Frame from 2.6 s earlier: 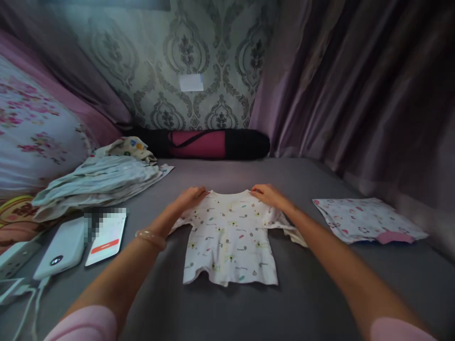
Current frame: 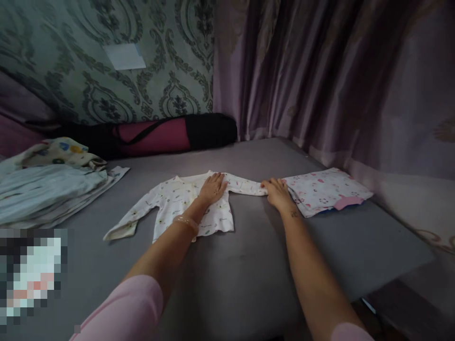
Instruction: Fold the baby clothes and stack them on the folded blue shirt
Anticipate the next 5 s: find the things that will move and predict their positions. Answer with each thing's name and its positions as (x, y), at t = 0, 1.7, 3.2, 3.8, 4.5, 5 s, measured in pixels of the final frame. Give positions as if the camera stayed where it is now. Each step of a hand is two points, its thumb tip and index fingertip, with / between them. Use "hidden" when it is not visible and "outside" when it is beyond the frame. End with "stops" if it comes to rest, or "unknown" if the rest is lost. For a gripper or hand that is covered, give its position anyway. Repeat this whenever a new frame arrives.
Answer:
left hand: (225, 182)/(223, 175) (236, 189)/(226, 173) (129, 213)/(122, 221) (90, 219)/(103, 214) (108, 200)/(107, 202) (98, 207)/(103, 206)
right hand: (272, 190)/(261, 186) (271, 177)/(270, 176) (180, 185)/(176, 182) (152, 194)/(159, 183) (152, 194)/(158, 183) (152, 196)/(155, 186)

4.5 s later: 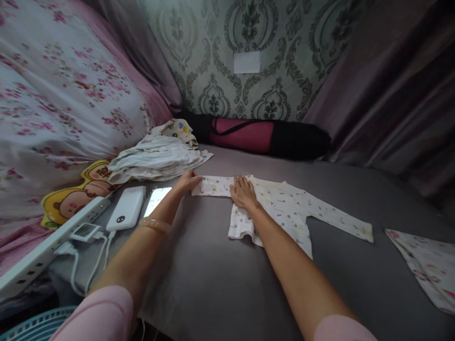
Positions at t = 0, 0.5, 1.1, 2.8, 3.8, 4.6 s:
left hand: (201, 178)/(200, 179) (193, 180)/(194, 179) (226, 215)/(218, 224) (243, 231)/(245, 221) (232, 198)/(226, 203) (230, 194)/(227, 194)
right hand: (232, 186)/(235, 177) (230, 187)/(233, 179) (301, 214)/(297, 218) (315, 242)/(306, 235) (246, 237)/(241, 233) (228, 235)/(226, 237)

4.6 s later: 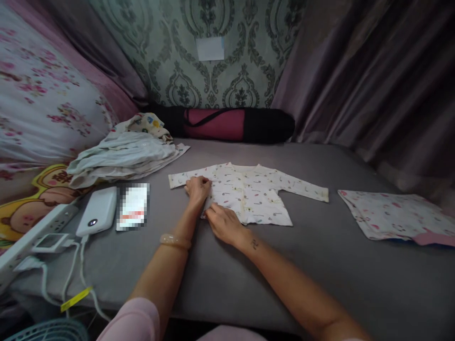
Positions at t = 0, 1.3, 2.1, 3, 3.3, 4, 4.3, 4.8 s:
left hand: (209, 181)/(208, 182) (277, 203)/(277, 197) (275, 206)/(271, 193) (237, 203)/(232, 190) (225, 187)/(227, 186) (209, 207)/(205, 204) (206, 208)/(204, 203) (232, 207)/(233, 196)
right hand: (210, 216)/(208, 219) (287, 191)/(280, 186) (286, 183)/(280, 178) (245, 201)/(248, 187) (245, 204)/(246, 191) (246, 222)/(243, 225) (249, 223)/(242, 225) (238, 208)/(242, 192)

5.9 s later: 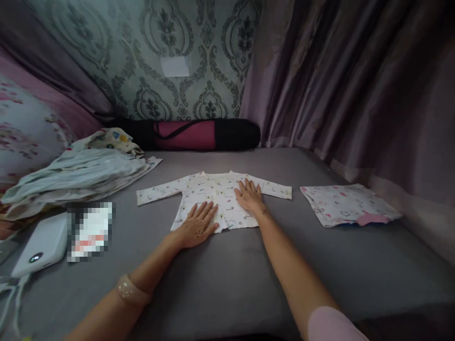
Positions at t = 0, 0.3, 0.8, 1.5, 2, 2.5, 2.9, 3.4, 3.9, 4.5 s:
left hand: (217, 225)/(218, 208) (217, 197)/(214, 205) (237, 183)/(242, 178) (248, 190)/(245, 177) (250, 193)/(249, 175) (249, 192)/(247, 177) (216, 173)/(216, 174) (214, 181)/(214, 175) (210, 181)/(210, 174) (207, 184)/(211, 175)
right hand: (236, 189)/(240, 182) (249, 181)/(249, 176) (288, 187)/(289, 187) (287, 175)/(287, 175) (279, 160)/(278, 163) unknown

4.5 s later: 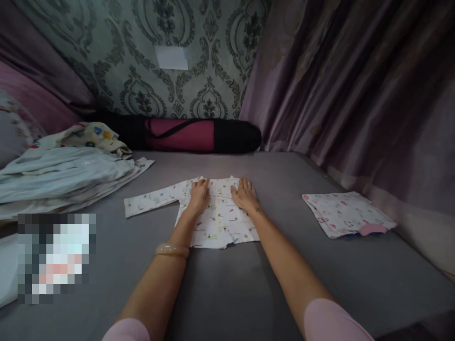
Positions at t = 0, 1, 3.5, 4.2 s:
left hand: (207, 190)/(211, 180) (205, 195)/(209, 190) (131, 187)/(132, 189) (131, 177)/(132, 176)
right hand: (233, 186)/(242, 179) (228, 185)/(237, 178) (197, 185)/(193, 180) (179, 193)/(184, 181)

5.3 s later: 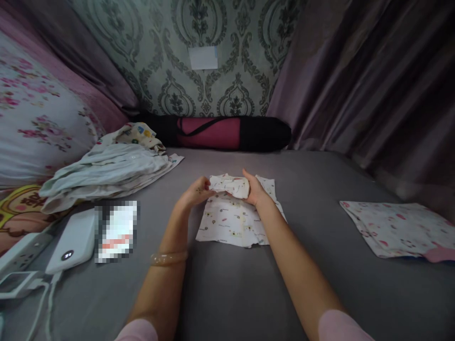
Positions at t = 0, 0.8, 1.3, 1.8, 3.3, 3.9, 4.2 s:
left hand: (215, 191)/(211, 186) (212, 198)/(214, 194) (209, 204)/(209, 202) (218, 187)/(219, 187) (221, 189)/(219, 181) (220, 188)/(218, 179) (224, 193)/(219, 184)
right hand: (243, 171)/(229, 181) (250, 182)/(249, 182) (252, 183)/(250, 181) (253, 182)/(251, 182) (235, 184)/(238, 176) (251, 181)/(258, 175) (256, 183)/(266, 180)

